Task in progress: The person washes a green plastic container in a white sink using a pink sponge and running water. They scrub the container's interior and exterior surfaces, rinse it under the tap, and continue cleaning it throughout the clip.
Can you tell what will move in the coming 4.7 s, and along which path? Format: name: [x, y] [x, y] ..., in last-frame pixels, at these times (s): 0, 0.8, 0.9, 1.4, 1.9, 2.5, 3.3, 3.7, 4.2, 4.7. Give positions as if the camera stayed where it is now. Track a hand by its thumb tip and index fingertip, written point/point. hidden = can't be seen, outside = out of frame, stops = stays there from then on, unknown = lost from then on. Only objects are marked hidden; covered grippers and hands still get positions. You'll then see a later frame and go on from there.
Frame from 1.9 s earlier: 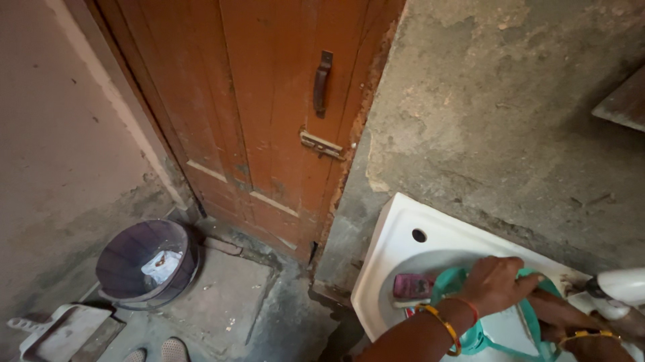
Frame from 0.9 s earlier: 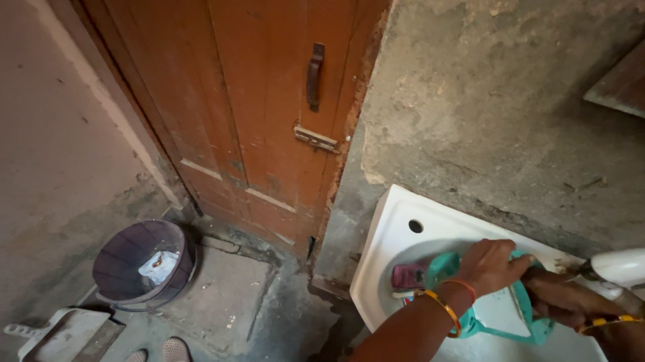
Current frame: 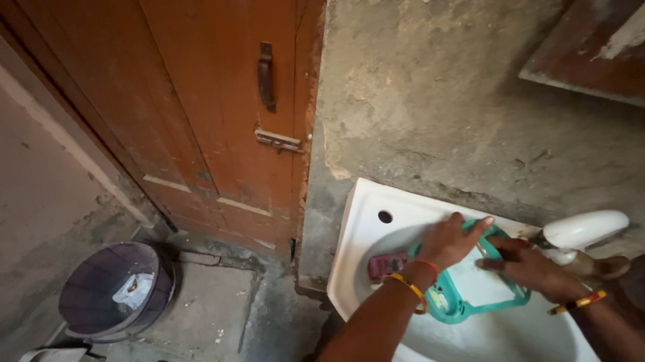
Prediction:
green plastic toiletry holder with mirror: [471, 277] [475, 271] [472, 273] [473, 270] [465, 267] [460, 269] [459, 273] [463, 275] [455, 278] [456, 277]
left hand: [491, 223]/[461, 227] [459, 224]/[441, 228] [482, 222]/[464, 215] [498, 290]/[498, 230] [493, 307]/[488, 231] [481, 310]/[477, 242] [484, 300]/[478, 250] [486, 303]/[481, 254] [485, 301]/[481, 260] [487, 289]/[479, 248]
right hand: [476, 264]/[478, 254] [478, 258]/[486, 247] [479, 259]/[487, 245] [493, 258]/[492, 250] [487, 253]/[486, 256] [494, 262]/[487, 262] [495, 273]/[489, 274] [506, 282]/[507, 279] [501, 293]/[494, 286] [501, 271]/[499, 266]

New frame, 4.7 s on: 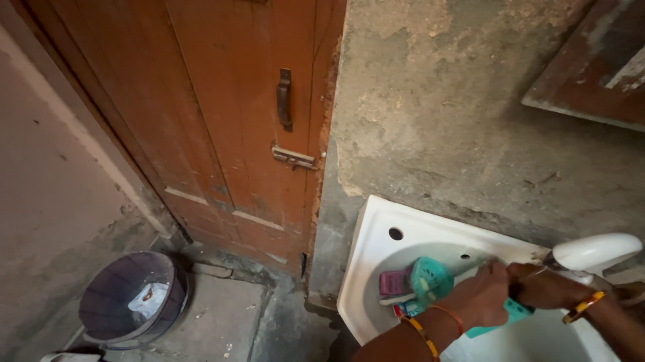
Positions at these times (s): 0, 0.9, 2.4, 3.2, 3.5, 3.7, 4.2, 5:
green plastic toiletry holder with mirror: [470, 295] [473, 255] [469, 253] [470, 253] [467, 253] [465, 252] [463, 255] [456, 253]
left hand: [501, 308]/[493, 266] [520, 274]/[520, 249] [493, 303]/[518, 258] [500, 305]/[519, 255] [495, 304]/[518, 255] [493, 307]/[515, 255] [493, 308]/[510, 253] [479, 305]/[498, 250]
right hand: [517, 290]/[515, 286] [533, 279]/[533, 269] [514, 291]/[507, 283] [508, 287]/[493, 277] [502, 287]/[475, 271] [503, 282]/[485, 273] [496, 285]/[474, 274] [486, 282]/[465, 272]

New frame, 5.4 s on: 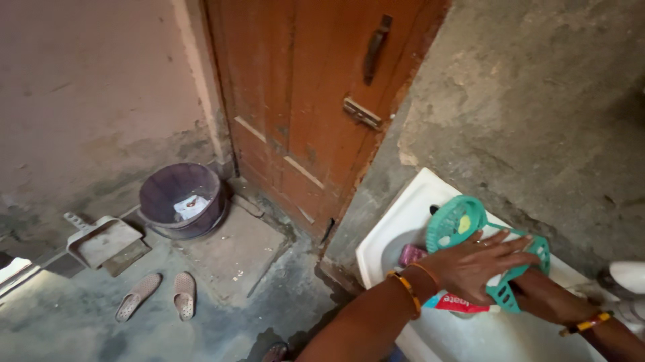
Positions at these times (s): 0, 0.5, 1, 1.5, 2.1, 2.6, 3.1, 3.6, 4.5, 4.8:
green plastic toiletry holder with mirror: [486, 253] [486, 253] [486, 252] [487, 258] [493, 262] [497, 262] [497, 262] [497, 269] stops
left hand: [487, 309]/[538, 260] [482, 308]/[535, 260] [487, 314]/[543, 258] [458, 312]/[560, 267] [463, 313]/[568, 273] [472, 309]/[558, 275] [467, 313]/[557, 278] [475, 309]/[566, 284] [476, 313]/[564, 278] [473, 310]/[563, 278]
right hand: [503, 299]/[489, 272] [497, 293]/[483, 267] [504, 295]/[486, 267] [510, 297]/[495, 274] [521, 305]/[496, 274] [512, 299]/[490, 277] [502, 302]/[481, 276] [498, 302]/[485, 271] [514, 303]/[493, 278] [520, 302]/[502, 282]

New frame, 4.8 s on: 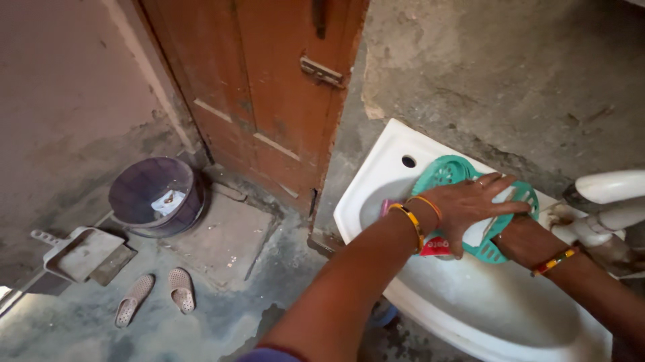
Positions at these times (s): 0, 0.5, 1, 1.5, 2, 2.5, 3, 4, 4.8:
green plastic toiletry holder with mirror: [476, 209] [477, 219] [459, 233] [489, 244] [480, 255] [486, 264] [486, 267] [478, 271] [475, 267]
left hand: [451, 252]/[530, 207] [458, 266]/[533, 211] [486, 274]/[482, 193] [503, 206]/[481, 210] [485, 191]/[483, 210] [514, 202]/[514, 219] [493, 260]/[480, 243] [487, 263]/[487, 240] [486, 256]/[498, 232]
right hand: [496, 238]/[479, 222] [503, 251]/[478, 232] [504, 234]/[489, 228] [526, 199]/[517, 184] [495, 223]/[485, 210] [492, 223]/[495, 215] [506, 230]/[493, 218] [503, 247]/[495, 241] [497, 246]/[493, 239]

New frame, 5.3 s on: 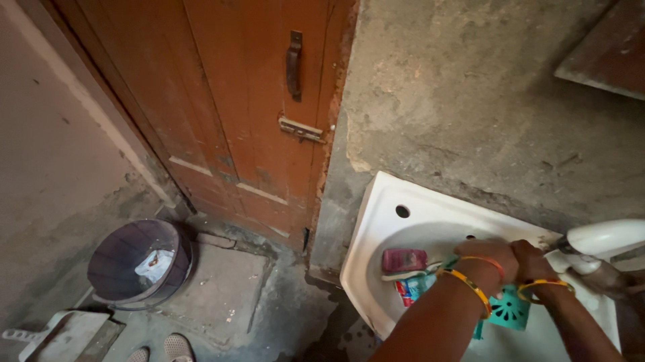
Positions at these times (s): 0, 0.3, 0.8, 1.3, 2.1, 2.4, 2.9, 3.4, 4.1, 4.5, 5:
left hand: [503, 279]/[497, 262] [512, 271]/[507, 258] [512, 273]/[507, 272] [545, 269]/[526, 261] [493, 295]/[489, 270] [495, 299]/[490, 275] [494, 296]/[492, 271] [494, 298]/[494, 275] [495, 302]/[493, 279] [487, 307]/[487, 280] [491, 307]/[489, 279]
right hand: [497, 264]/[496, 255] [495, 263]/[494, 254] [518, 280]/[515, 274] [518, 280]/[518, 264] [493, 272]/[495, 260] [508, 283]/[499, 271] [489, 268]/[485, 255] [500, 278]/[492, 265] [503, 284]/[495, 269] [502, 280]/[500, 269] [489, 274]/[488, 256]

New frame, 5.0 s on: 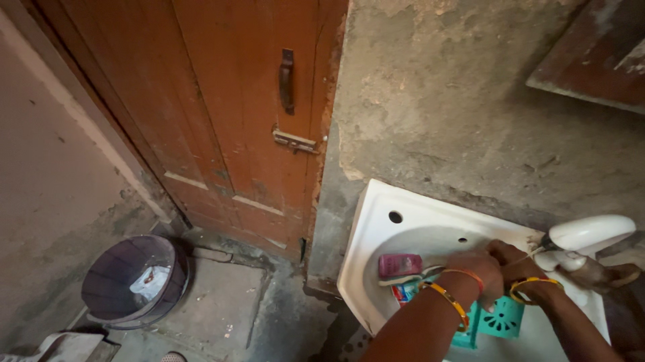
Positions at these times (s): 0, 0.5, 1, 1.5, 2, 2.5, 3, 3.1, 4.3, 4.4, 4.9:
green plastic toiletry holder with mirror: [481, 313] [484, 314] [488, 314] [484, 312] [485, 311] [480, 311] [467, 301] [468, 301] [488, 315] stops
left hand: [490, 309]/[487, 282] [489, 311]/[491, 271] [492, 307]/[491, 281] [491, 308]/[485, 263] [491, 309]/[484, 284] [488, 308]/[482, 265] [472, 304]/[461, 279] [473, 305]/[461, 280] [494, 311]/[498, 285] [497, 312]/[502, 288] [495, 310]/[496, 289]
right hand: [487, 277]/[486, 259] [503, 282]/[495, 267] [485, 270]/[486, 258] [497, 280]/[489, 262] [494, 274]/[491, 259] [479, 267]/[474, 254] [495, 267]/[485, 258] [494, 265]/[485, 257] [503, 272]/[496, 264] [514, 282]/[504, 275] [512, 280]/[506, 273]

